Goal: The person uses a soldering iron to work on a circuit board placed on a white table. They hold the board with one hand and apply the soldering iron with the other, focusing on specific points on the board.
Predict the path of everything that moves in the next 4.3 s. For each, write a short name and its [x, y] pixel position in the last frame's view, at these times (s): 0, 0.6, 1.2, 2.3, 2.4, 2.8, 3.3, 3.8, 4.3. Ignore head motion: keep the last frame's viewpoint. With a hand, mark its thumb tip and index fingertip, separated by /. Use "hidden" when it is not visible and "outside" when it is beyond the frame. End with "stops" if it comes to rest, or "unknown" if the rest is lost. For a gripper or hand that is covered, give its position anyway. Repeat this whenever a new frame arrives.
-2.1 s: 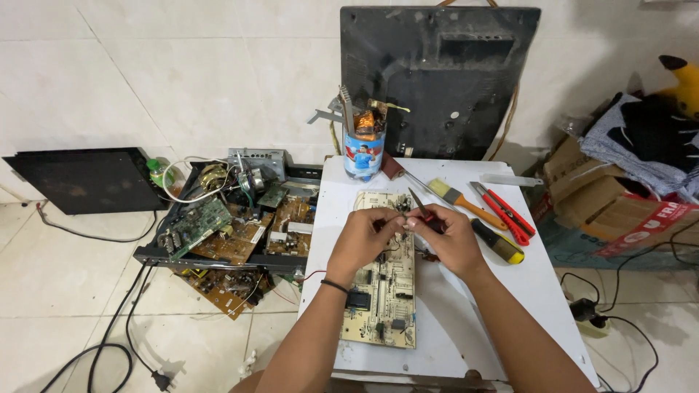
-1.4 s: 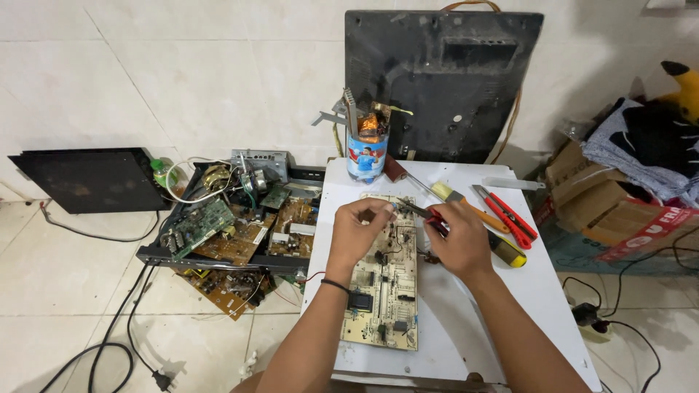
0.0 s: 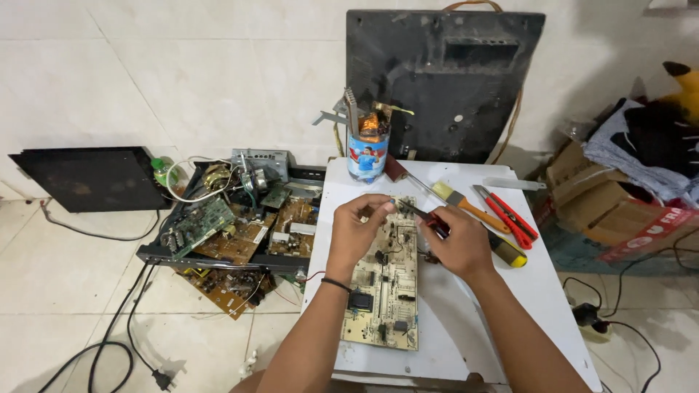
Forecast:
left hand: [390, 204]/[391, 198] [395, 205]/[394, 200] [392, 207]/[399, 203] [391, 204]/[396, 200] [393, 207]/[398, 203] stops
right hand: [421, 221]/[430, 229] [422, 228]/[435, 231] [413, 233]/[428, 252] [416, 226]/[427, 227] [417, 227]/[428, 229] [417, 228]/[431, 238] [413, 225]/[427, 248] [414, 230]/[426, 240] [417, 228]/[426, 246]

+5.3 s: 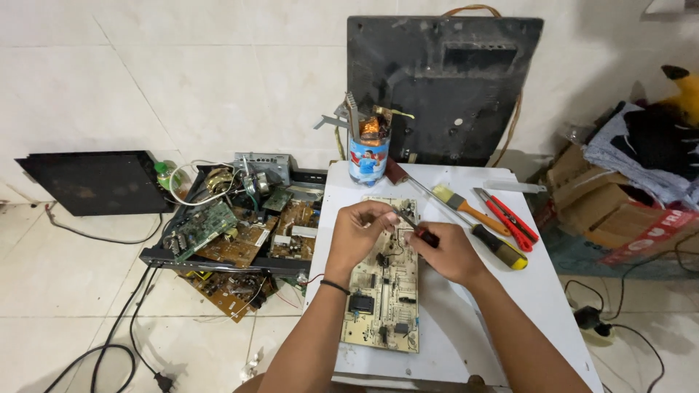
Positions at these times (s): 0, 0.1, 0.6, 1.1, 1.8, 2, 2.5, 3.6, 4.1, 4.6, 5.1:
small blue electronic component: [394, 214] [395, 212] [402, 220] [405, 220] [406, 222] [406, 221] [403, 224] [406, 220] [406, 220] [407, 219] [401, 220]
left hand: [395, 215]/[397, 213] [394, 213]/[397, 210] [403, 222]/[404, 217] [407, 222]/[407, 218] [407, 223]/[409, 226] [407, 219]/[409, 223] [406, 219]/[411, 229] [400, 214]/[408, 216] [404, 215]/[408, 220] [405, 218]/[408, 219] [400, 216]/[406, 231]
right hand: [409, 236]/[420, 251] [413, 234]/[421, 240] [413, 234]/[422, 237] [415, 232]/[425, 249] [414, 235]/[426, 254] [412, 236]/[424, 255] [405, 245]/[421, 259] [419, 225]/[426, 233] [414, 231]/[427, 245] stops

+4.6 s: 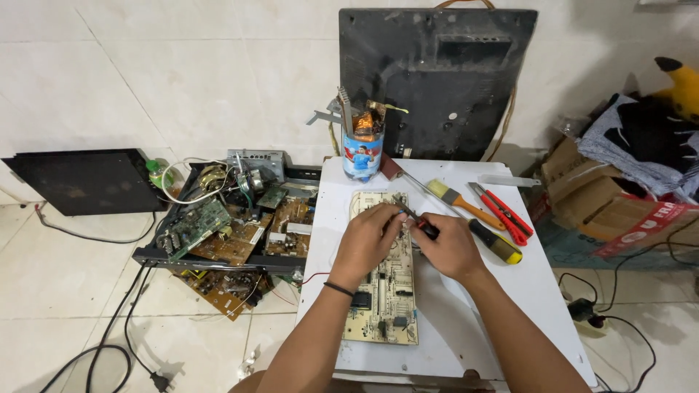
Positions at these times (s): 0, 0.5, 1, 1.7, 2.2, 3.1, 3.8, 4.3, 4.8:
small blue electronic component: [403, 215] [397, 216] [404, 211] [401, 207] [400, 210] [403, 210] [397, 209] [391, 205] [397, 212]
left hand: [401, 214]/[403, 215] [395, 212]/[402, 227] [407, 217]/[401, 207] [398, 212]/[402, 216] [401, 215]/[397, 219] [400, 214]/[401, 214] [396, 213]/[397, 225] [383, 202]/[392, 215] [397, 217]/[403, 227]
right hand: [415, 224]/[426, 243] [413, 228]/[424, 243] [418, 223]/[426, 242] [416, 222]/[427, 242] [415, 224]/[427, 244] [416, 224]/[427, 243] [415, 224]/[423, 245] [417, 220]/[426, 237] [407, 224]/[409, 216]

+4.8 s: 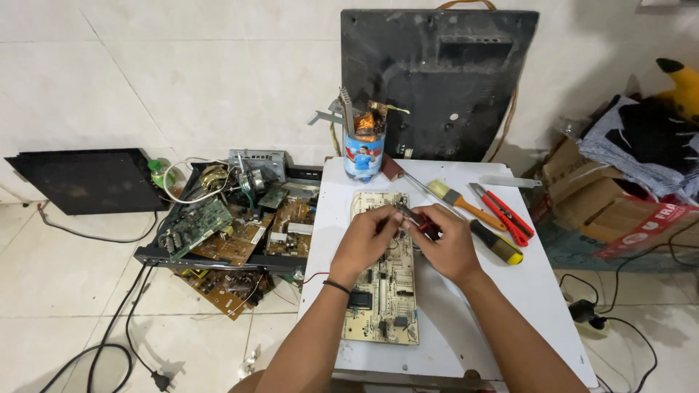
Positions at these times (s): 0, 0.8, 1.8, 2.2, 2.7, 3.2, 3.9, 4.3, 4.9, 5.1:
small blue electronic component: [399, 213] [396, 210] [385, 201] [387, 203] [386, 199] [386, 200] stops
left hand: [398, 217]/[404, 227] [396, 216]/[396, 213] [383, 202]/[386, 202] [383, 202]/[386, 201] [380, 201]/[384, 198] [385, 203]/[387, 200] [386, 204]/[388, 201] [387, 204]/[389, 201] [389, 202]/[396, 198] [388, 203]/[399, 197]
right hand: [409, 224]/[411, 217] [414, 219]/[416, 213] [412, 226]/[421, 228] [414, 229]/[424, 233] [415, 223]/[425, 227] [415, 225]/[422, 226] [417, 226]/[425, 235] stops

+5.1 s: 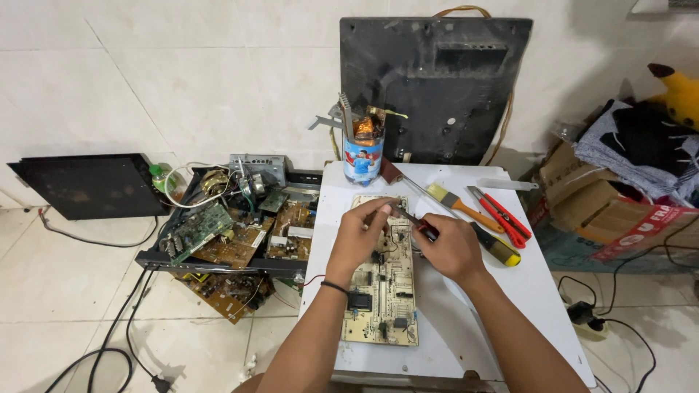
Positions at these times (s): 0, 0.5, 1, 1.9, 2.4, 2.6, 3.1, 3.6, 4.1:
left hand: [387, 206]/[398, 199] [388, 209]/[394, 206] [386, 209]/[387, 207] [391, 211]/[398, 218] [399, 215]/[392, 208] [399, 213]/[393, 208] [392, 211]/[399, 215] stops

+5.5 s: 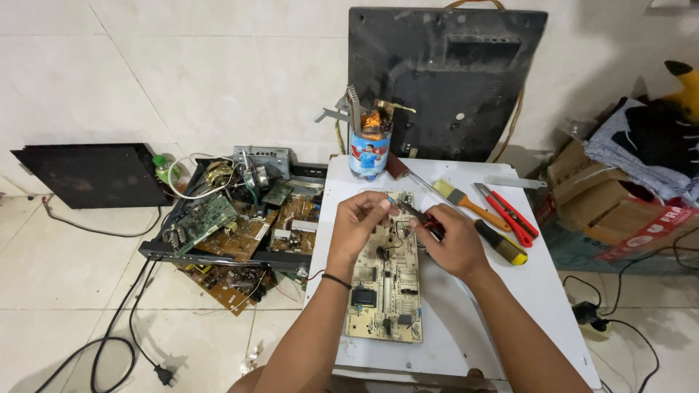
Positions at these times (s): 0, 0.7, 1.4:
right hand: [418, 222]/[427, 231] [420, 225]/[429, 233] [426, 212]/[438, 222]

